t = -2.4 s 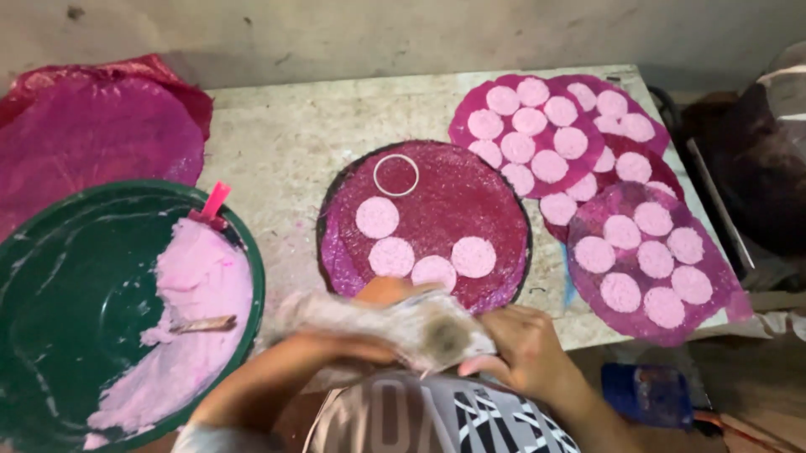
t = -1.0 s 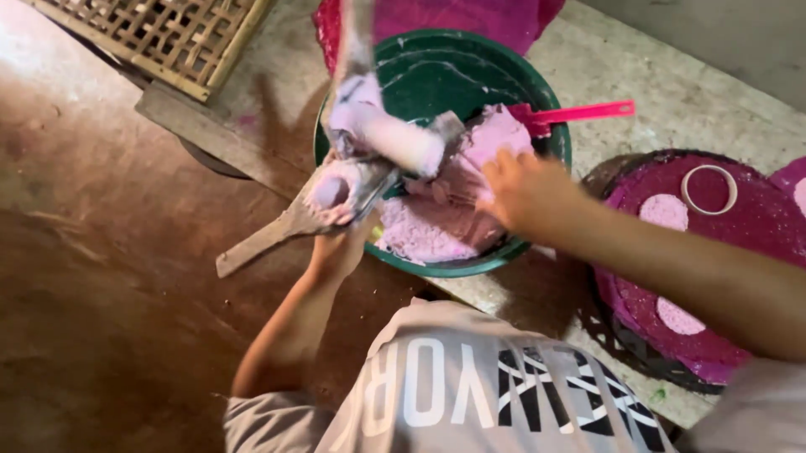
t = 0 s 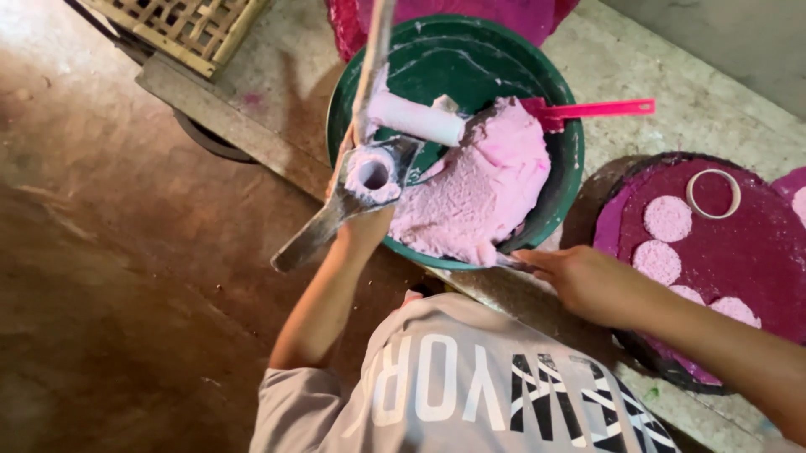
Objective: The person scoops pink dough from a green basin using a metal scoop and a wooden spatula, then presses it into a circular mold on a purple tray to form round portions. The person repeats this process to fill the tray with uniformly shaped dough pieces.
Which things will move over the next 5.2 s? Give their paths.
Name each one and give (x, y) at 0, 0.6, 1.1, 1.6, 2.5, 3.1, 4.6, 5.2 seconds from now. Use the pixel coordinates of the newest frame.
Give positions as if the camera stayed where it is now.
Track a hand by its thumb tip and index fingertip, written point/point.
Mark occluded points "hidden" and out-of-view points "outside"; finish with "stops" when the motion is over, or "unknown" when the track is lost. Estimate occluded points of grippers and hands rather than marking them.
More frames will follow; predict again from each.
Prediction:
wooden dough press with brass nozzle: (369, 164) (438, 208) (423, 182) (387, 161) (416, 189) (421, 183) (325, 93) (622, 247)
wooden spatula: (506, 262) (552, 229) (555, 190) (607, 198) (574, 190) (545, 212) (419, 183) (490, 185)
left hand: (394, 170)/(374, 136) (450, 230)/(444, 164) (438, 203)/(423, 155) (409, 183)/(391, 122) (434, 210)/(428, 152) (435, 200)/(435, 134) (349, 120)/(334, 90) (535, 281)/(570, 248)
right hand: (540, 276)/(510, 250) (516, 243)/(499, 223) (534, 200)/(520, 184) (582, 212)/(554, 191) (535, 222)/(527, 210) (497, 220)/(498, 206) (483, 218)/(467, 184) (790, 211)/(683, 124)

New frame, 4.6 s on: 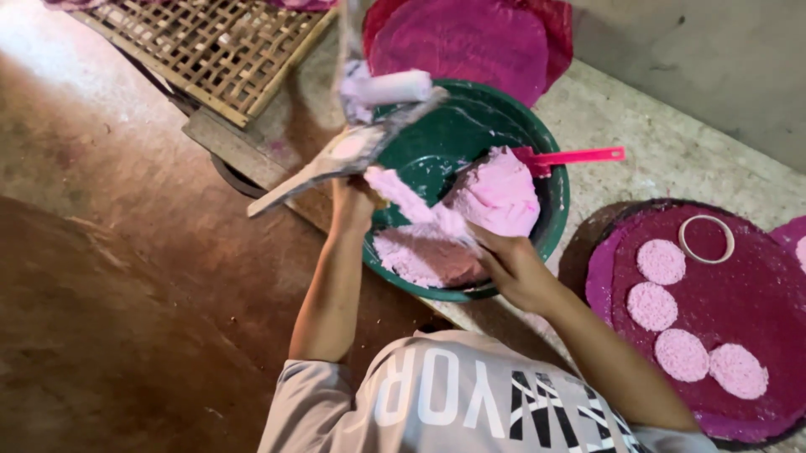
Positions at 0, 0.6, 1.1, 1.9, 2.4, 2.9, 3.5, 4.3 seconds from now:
wooden dough press with brass nozzle: (355, 136) (626, 281) (642, 354) outside outside (742, 356) (753, 292) (720, 272)
wooden spatula: (435, 220) (502, 224) stops
white ring mold: (707, 239) (707, 239) (707, 239) (669, 224) (618, 292) (655, 292) stops
round black tray with purple liner: (705, 321) (705, 321) (705, 321) (663, 299) (695, 293) (735, 282) stops
left hand: (375, 160)/(363, 134) (545, 314)/(578, 283) (622, 378)/(646, 355) (585, 224)/(592, 212) (598, 305)/(587, 264) (688, 236)/(713, 233) (671, 202)/(688, 187) (638, 181)/(660, 188)
right hand: (495, 254)/(480, 221) (774, 247)/(675, 170) (677, 381)/(720, 329) outside/(754, 417) (770, 451)/(739, 398) outside/(704, 405) (803, 325)/(754, 367) (752, 304)/(738, 343)

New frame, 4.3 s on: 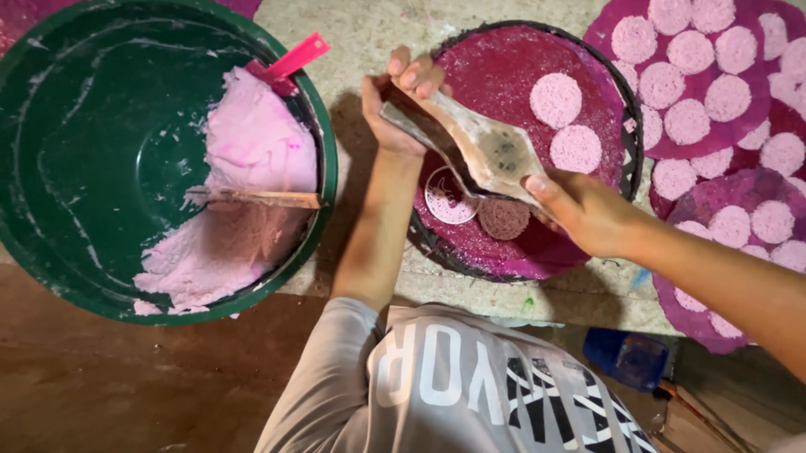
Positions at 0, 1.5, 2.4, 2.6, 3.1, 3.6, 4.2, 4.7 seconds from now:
wooden dough press with brass nozzle: (494, 157) (583, 163) (509, 154) (483, 112) (473, 114) (449, 107) (467, 95) (520, 123)
white ring mold: (452, 195) (454, 193) (443, 143) (443, 143) (443, 143) (443, 143) (443, 143) (441, 151)
left hand: (364, 80)/(392, 80) (450, 232)/(450, 145) (381, 46)/(459, 36) (346, 29)/(386, 38) (361, 57)/(380, 69) (335, 32)/(358, 50) (354, 26)/(376, 41) (444, 145)/(416, 104)
right hand: (534, 179)/(542, 214) (644, 227)/(562, 199) (557, 164)/(531, 208) (533, 113)/(540, 171) (509, 121)/(534, 168) (485, 118)/(499, 156) (497, 102)/(508, 126) (576, 162)/(528, 173)

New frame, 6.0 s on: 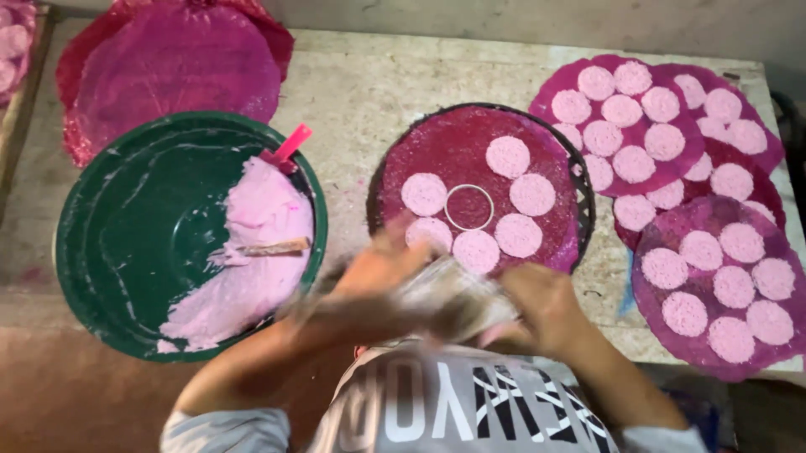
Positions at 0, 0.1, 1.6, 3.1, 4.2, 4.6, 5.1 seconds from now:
wooden dough press with brass nozzle: (447, 302) (414, 344) (18, 324) (123, 255) (137, 249) (52, 283) (68, 259)
wooden spatula: (273, 248) (273, 248) (311, 236) (173, 202) (174, 191) (279, 214) (269, 253)
left hand: (441, 312)/(438, 280) (427, 340)/(423, 326) (58, 319)/outside (160, 276)/(143, 266) (179, 277)/(145, 253) (100, 289)/(43, 264) (107, 257)/(7, 236)
right hand: (492, 341)/(506, 295) (468, 380)/(475, 312) (301, 263)/(289, 250) (208, 283)/(203, 270) (196, 267)/(218, 298) (289, 273)/(285, 259) (270, 294)/(248, 271)

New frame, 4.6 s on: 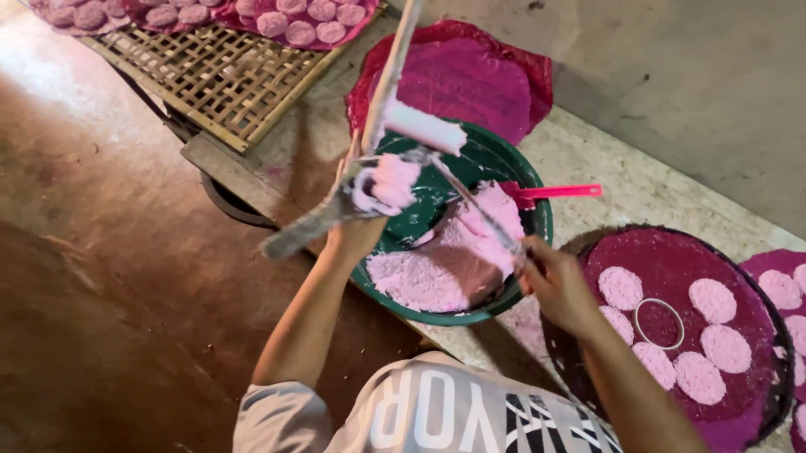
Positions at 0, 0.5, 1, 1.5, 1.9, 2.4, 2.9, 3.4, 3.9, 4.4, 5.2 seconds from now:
wooden dough press with brass nozzle: (371, 174) (385, 163) (397, 172) (396, 166) (436, 210) (430, 219) (405, 194) (406, 178) (418, 220) (366, 189) (628, 356)
wooden spatula: (479, 211) (448, 238) (483, 218) (480, 211) (522, 222) (549, 235) (439, 201) (444, 226) (512, 256) (453, 265) (499, 249)
left hand: (392, 194)/(378, 158) (399, 175)/(374, 128) (411, 186)/(398, 152) (414, 197)/(408, 179) (431, 221)/(430, 166) (435, 236)/(439, 185) (412, 197)/(397, 166) (413, 192)/(372, 141) (419, 230)/(412, 174) (390, 236)/(397, 223) (600, 380)/(617, 356)
right hand: (513, 260)/(508, 247) (480, 267)/(470, 241) (506, 251)/(499, 223) (498, 252)/(498, 225) (521, 236)/(509, 219) (535, 255)/(500, 218) (499, 256)/(480, 221) (484, 264)/(475, 235) (490, 258)/(466, 222) (487, 260)/(478, 215) (697, 395)/(721, 349)

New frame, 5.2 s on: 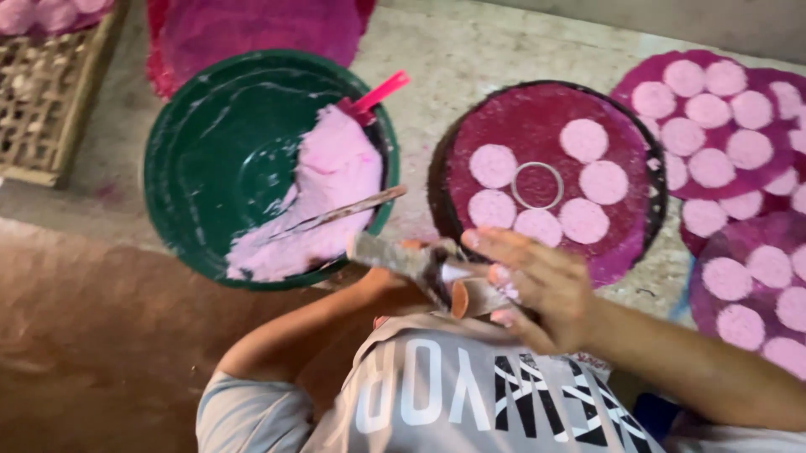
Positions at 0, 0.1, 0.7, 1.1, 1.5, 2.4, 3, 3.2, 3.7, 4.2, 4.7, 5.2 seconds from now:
wooden dough press with brass nozzle: (453, 279) (462, 283) (586, 197) (563, 155) (555, 156) (556, 147) (542, 149) (594, 149) (707, 237) (717, 256) (521, 275) (391, 394)
white ring mold: (538, 185) (538, 185) (538, 185) (538, 185) (538, 185) (538, 185) (538, 185) (522, 186) (523, 171) (522, 144) (525, 151) (525, 151)
left hand: (455, 303)/(471, 270) (481, 322)/(498, 290) (460, 116)/(540, 72) (454, 82)/(482, 89) (461, 96)/(477, 102) (469, 89)/(483, 95) (460, 75)/(495, 70) (509, 184)/(526, 128) (511, 198)/(527, 133) (519, 154)/(521, 100) (515, 286)/(536, 247) (347, 358)/(350, 359)
right hand: (494, 304)/(487, 259) (499, 303)/(491, 251) (636, 222)/(598, 254) (608, 156)/(600, 213) (591, 165)/(597, 214) (590, 154)/(604, 203) (580, 162)/(568, 189) (641, 191)/(584, 193) (724, 274)/(660, 258) (732, 306)/(679, 267) (554, 320)/(575, 255) (452, 413)/(453, 382)

